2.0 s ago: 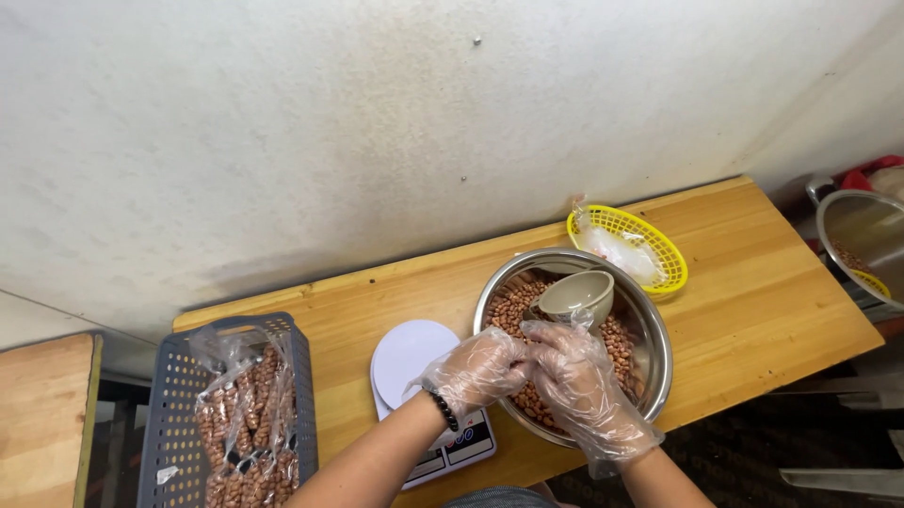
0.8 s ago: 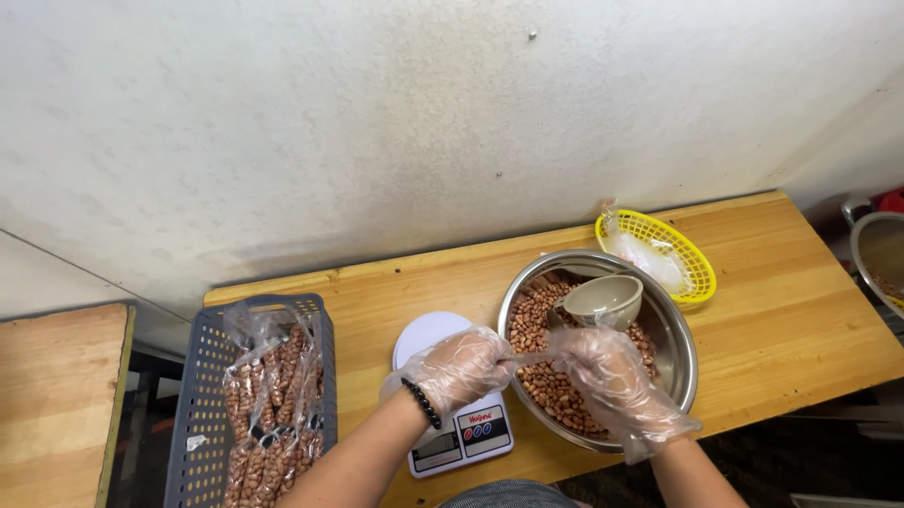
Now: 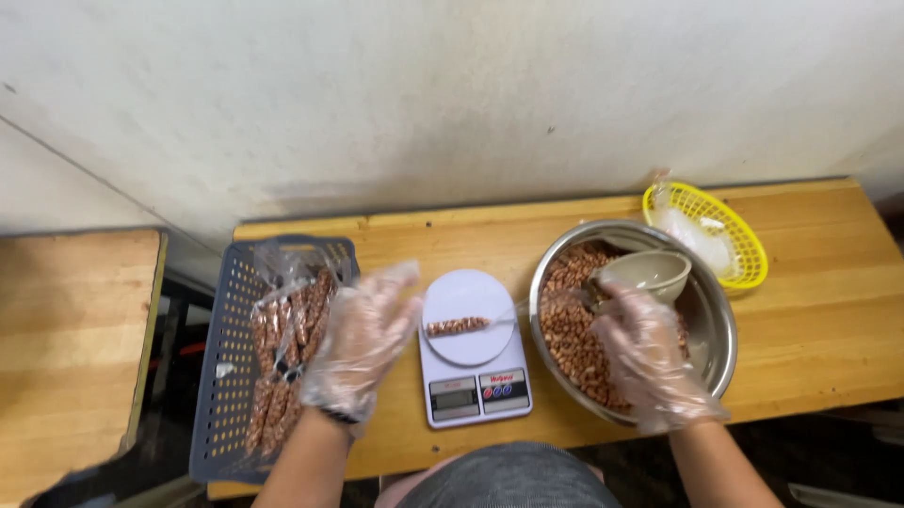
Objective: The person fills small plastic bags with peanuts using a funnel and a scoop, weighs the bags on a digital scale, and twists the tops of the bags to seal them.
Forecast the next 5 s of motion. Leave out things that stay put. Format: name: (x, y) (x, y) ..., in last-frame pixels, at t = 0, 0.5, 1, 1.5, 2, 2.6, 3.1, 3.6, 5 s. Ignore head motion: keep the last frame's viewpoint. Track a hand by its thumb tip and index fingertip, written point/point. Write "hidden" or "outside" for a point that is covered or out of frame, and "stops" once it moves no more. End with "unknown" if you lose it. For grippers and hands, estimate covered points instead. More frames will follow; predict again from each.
narrow clear plastic bag of peanuts: (469, 325) (469, 325) (469, 325) (469, 325) (493, 303) (545, 336) (569, 358) (567, 349) (526, 333)
left hand: (416, 307)/(425, 279) (322, 357)/(324, 335) (333, 363)/(335, 341) (339, 367)/(342, 344) (369, 361)/(305, 305) (543, 362)/(544, 376) (559, 369)/(562, 389) (518, 344)/(507, 348) (520, 340)/(507, 353)
right hand: (603, 320)/(598, 285) (626, 334)/(621, 319) (613, 338)/(604, 325) (608, 338)/(607, 309) (553, 286)/(540, 279) (641, 285)/(634, 268) (687, 300)/(679, 288) (673, 338)/(662, 328) (644, 325)/(629, 337)

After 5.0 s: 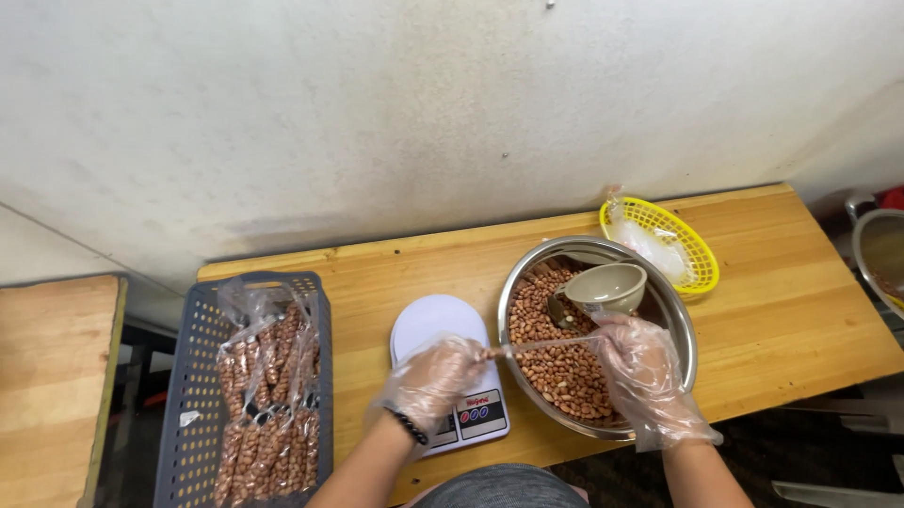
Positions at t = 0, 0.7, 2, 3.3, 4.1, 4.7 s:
narrow clear plastic bag of peanuts: (493, 353) (431, 350) (431, 350) (431, 350) (441, 333) (528, 311)
left hand: (488, 360)/(477, 374) (363, 355)/(358, 332) (372, 366)/(370, 343) (352, 366)/(351, 415) (428, 342)/(439, 305) (520, 325)/(522, 338)
right hand: (604, 336)/(593, 348) (586, 341)/(573, 334) (572, 362)/(560, 346) (582, 348)/(582, 298) (469, 305)/(446, 308) (604, 309)/(586, 276)

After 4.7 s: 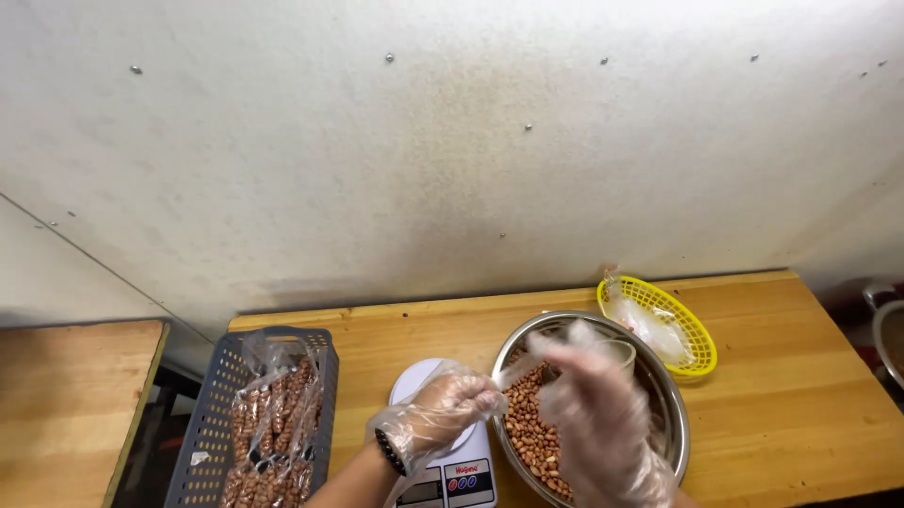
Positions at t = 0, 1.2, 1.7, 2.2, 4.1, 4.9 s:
narrow clear plastic bag of peanuts: (506, 380) (571, 415) (588, 381) (540, 385) (535, 370) (672, 477)
left hand: (497, 392)/(502, 406) (549, 412)/(549, 407) (617, 377)/(584, 415) (556, 380)/(556, 393) (521, 367)/(520, 389) (665, 464)/(665, 468)
right hand: (559, 382)/(546, 350) (620, 413)/(610, 423) (609, 380)/(596, 393) (589, 408)/(587, 417) (605, 375)/(596, 375) (674, 441)/(633, 410)

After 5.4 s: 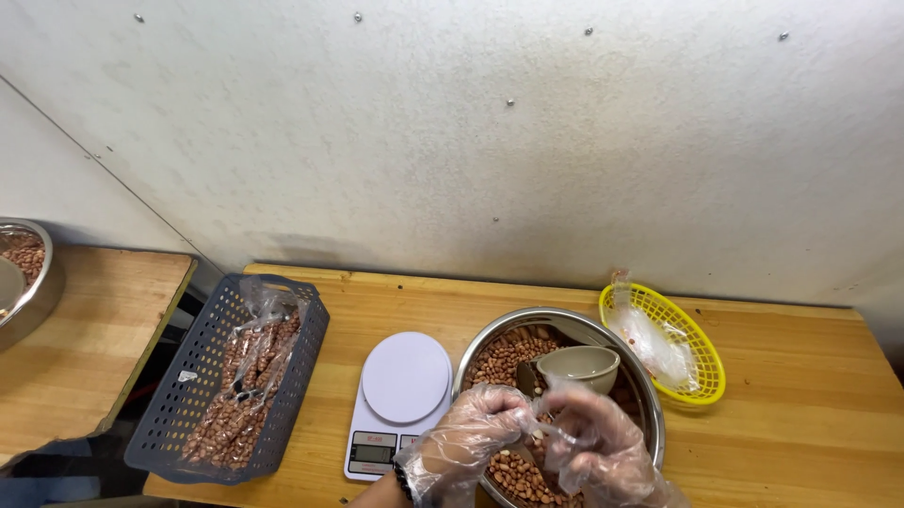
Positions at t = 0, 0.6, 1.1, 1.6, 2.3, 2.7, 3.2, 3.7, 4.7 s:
narrow clear plastic bag of peanuts: (537, 440) (534, 419) (542, 430) (530, 415) (529, 435) (536, 439) (540, 430) (525, 429) (516, 418)
left hand: (531, 414)/(529, 425) (529, 416)/(531, 413) (542, 431)/(536, 437) (530, 417)/(535, 411) (516, 416)/(523, 411) (533, 448)/(533, 444) (541, 425)/(544, 413) (525, 412)/(529, 410) (515, 411)/(516, 419)
right hand: (572, 464)/(552, 396) (537, 445)/(535, 432) (543, 432)/(541, 419) (538, 446)/(536, 418) (553, 450)/(544, 427) (540, 446)/(533, 437) (549, 427)/(542, 423) (532, 432)/(530, 428) (544, 415)/(539, 404)

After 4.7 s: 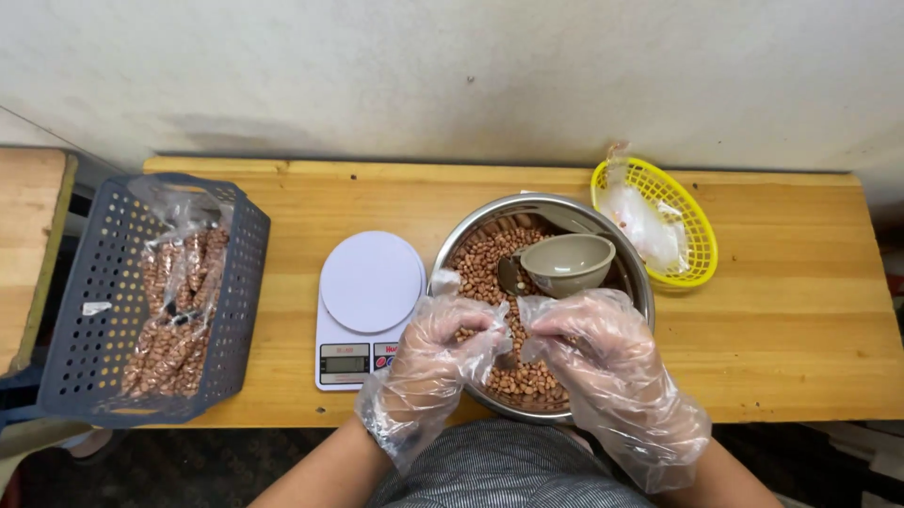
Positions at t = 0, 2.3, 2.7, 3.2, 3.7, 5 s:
narrow clear plastic bag of peanuts: (507, 346) (516, 396) (524, 379) (511, 347) (509, 365) (542, 346)
left hand: (505, 335)/(507, 344) (511, 367)/(516, 384) (520, 364)/(529, 356) (505, 333)/(504, 343) (521, 339)/(512, 356) (538, 376)/(539, 382)
right hand: (543, 344)/(535, 330) (514, 409)/(508, 393) (527, 382)/(531, 366) (516, 367)/(517, 374) (522, 353)/(507, 341) (565, 308)/(563, 315)

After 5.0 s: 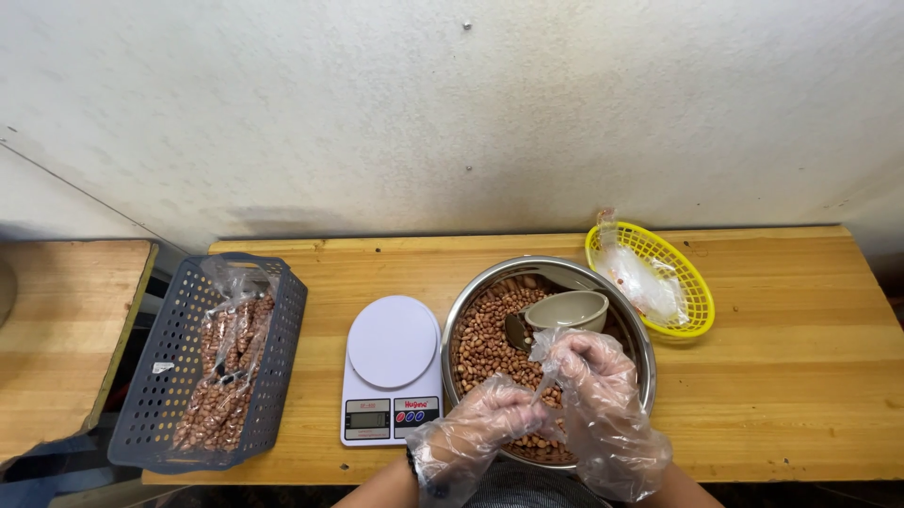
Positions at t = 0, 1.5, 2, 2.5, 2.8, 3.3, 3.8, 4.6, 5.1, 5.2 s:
narrow clear plastic bag of peanuts: (542, 388) (543, 395) (523, 397) (327, 356) (197, 343) hidden hidden hidden hidden hidden
left hand: (540, 415)/(543, 422) (542, 414)/(552, 416) (506, 402)/(514, 417) (321, 354)/(337, 359) (183, 356)/(206, 358) (225, 373)/(222, 346) (300, 336)/(291, 310) (354, 410)/(363, 397) (359, 428)/(367, 404) (359, 433)/(366, 410)
right hand: (560, 353)/(559, 359) (560, 357)/(555, 364) (558, 360)/(563, 355) (434, 371)/(426, 360) (464, 384)/(458, 375) (618, 416)/(679, 398) (733, 395)/(750, 398) (653, 285)/(653, 300) (642, 260)/(636, 243) (612, 247)/(608, 251)

